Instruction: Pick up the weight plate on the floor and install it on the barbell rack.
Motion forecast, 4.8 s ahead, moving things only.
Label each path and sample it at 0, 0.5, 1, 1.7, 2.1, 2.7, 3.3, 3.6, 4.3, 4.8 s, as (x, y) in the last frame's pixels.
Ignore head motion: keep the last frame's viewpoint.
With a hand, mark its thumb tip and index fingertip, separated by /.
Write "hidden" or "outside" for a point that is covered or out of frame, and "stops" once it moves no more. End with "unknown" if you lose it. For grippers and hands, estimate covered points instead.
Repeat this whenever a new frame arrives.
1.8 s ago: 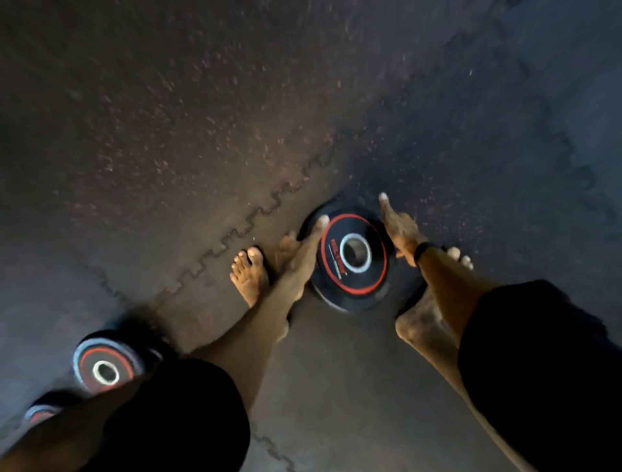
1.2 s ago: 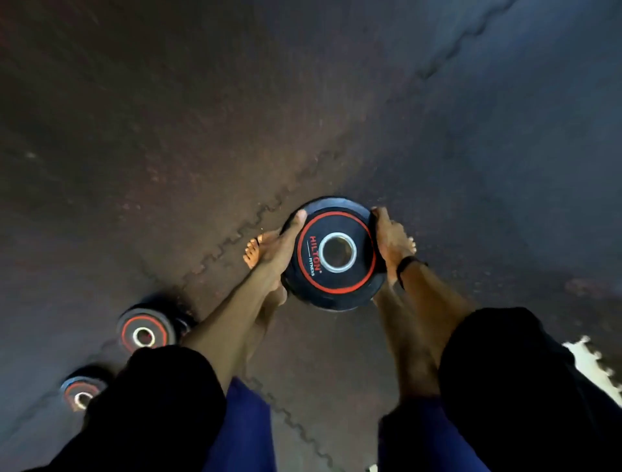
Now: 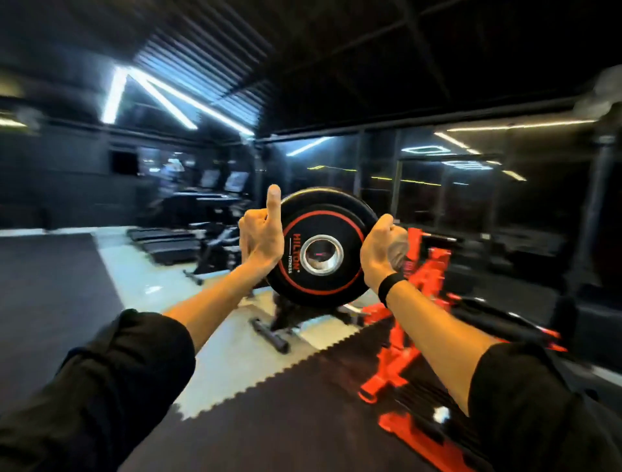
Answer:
black weight plate with red ring: (322, 251) outside outside outside outside outside outside outside outside outside
left hand: (273, 186)/(271, 233) outside outside outside outside outside outside outside outside outside
right hand: (389, 219)/(367, 234) (18, 222)/(7, 240) outside outside outside outside outside outside outside outside

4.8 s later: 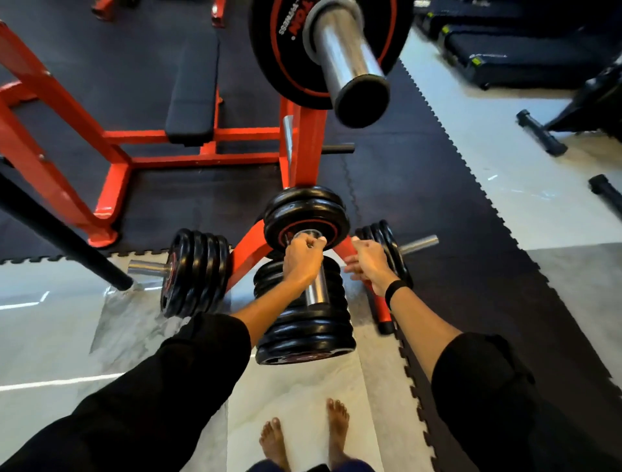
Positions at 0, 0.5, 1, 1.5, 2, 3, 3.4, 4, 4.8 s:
left hand: (325, 237)/(320, 252) (548, 394)/(534, 402) outside outside outside outside outside outside outside
right hand: (353, 237)/(349, 249) (583, 416)/(563, 422) outside outside outside outside outside outside outside

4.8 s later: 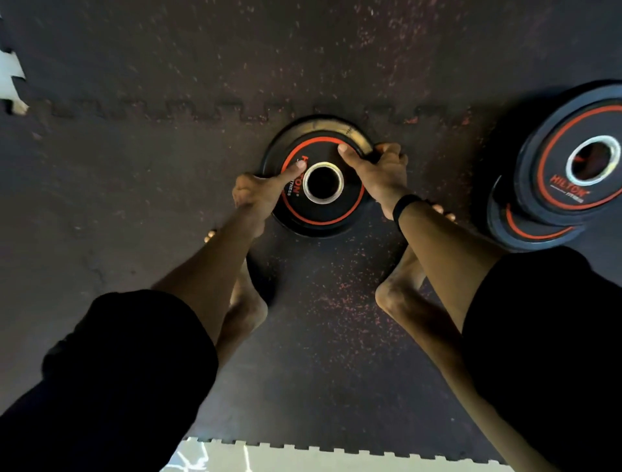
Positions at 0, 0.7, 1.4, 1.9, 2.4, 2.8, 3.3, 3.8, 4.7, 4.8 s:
black weight plate with red ring: (322, 179) (318, 181) hidden hidden hidden hidden hidden outside outside outside
left hand: (306, 161)/(268, 176) (292, 161)/(275, 176) unknown
right hand: (340, 145)/(371, 152) (367, 134)/(384, 164) unknown

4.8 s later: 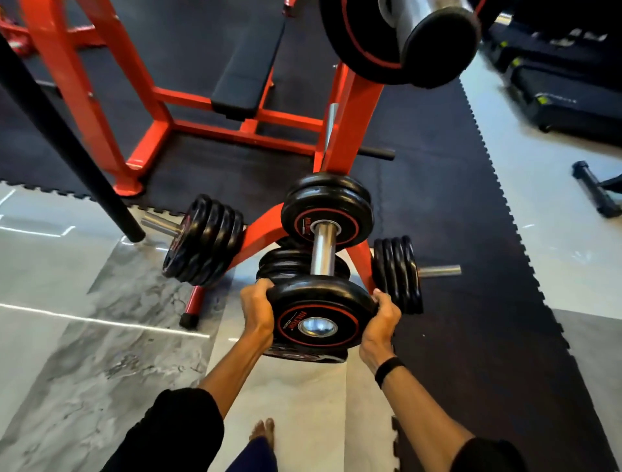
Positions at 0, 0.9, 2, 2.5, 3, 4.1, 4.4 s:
black weight plate with red ring: (319, 317) (324, 269) (335, 242) stops
left hand: (272, 283)/(274, 296) (275, 232)/(284, 235) (485, 337)/(481, 332) outside unknown
right hand: (374, 295)/(378, 308) (386, 247)/(370, 252) (540, 339)/(485, 346) outside unknown

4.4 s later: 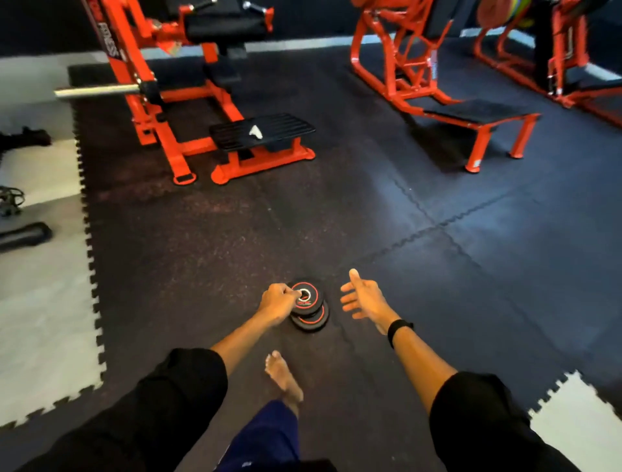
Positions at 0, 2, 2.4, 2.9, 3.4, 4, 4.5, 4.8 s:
black weight plate with red ring: (304, 296) (303, 311) (309, 302) (290, 227) outside hidden hidden hidden
left hand: (299, 294)/(296, 303) (276, 349)/(269, 347) (268, 337)/(264, 340) (281, 228)/(271, 245) outside unknown
right hand: (351, 270)/(341, 293) (310, 289)/(312, 290) (316, 285)/(316, 285) (296, 211)/(288, 210) outside unknown

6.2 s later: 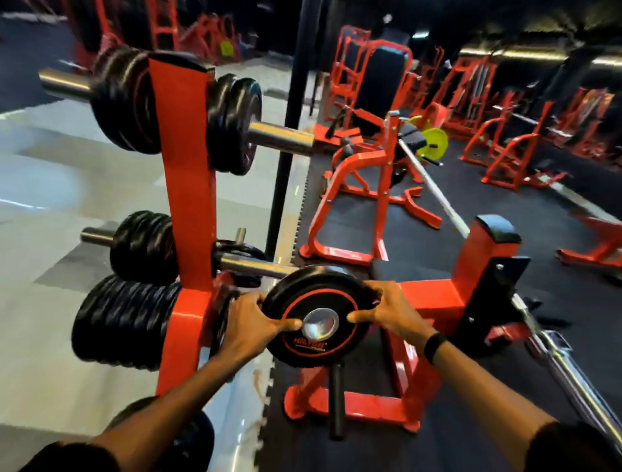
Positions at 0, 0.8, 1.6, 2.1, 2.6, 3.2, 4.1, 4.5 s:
black weight plate with red ring: (320, 318) (314, 265) (264, 249) (244, 247) (241, 253) hidden hidden hidden
left hand: (305, 320)/(275, 310) (310, 290)/(291, 293) (265, 275)/(244, 278) (231, 273)/(217, 282) (197, 340)/(187, 351) unknown
right hand: (352, 323)/(347, 295) (325, 269)/(319, 254) (269, 252)/(260, 241) (251, 246)/(246, 233) (199, 313)/(199, 309) unknown

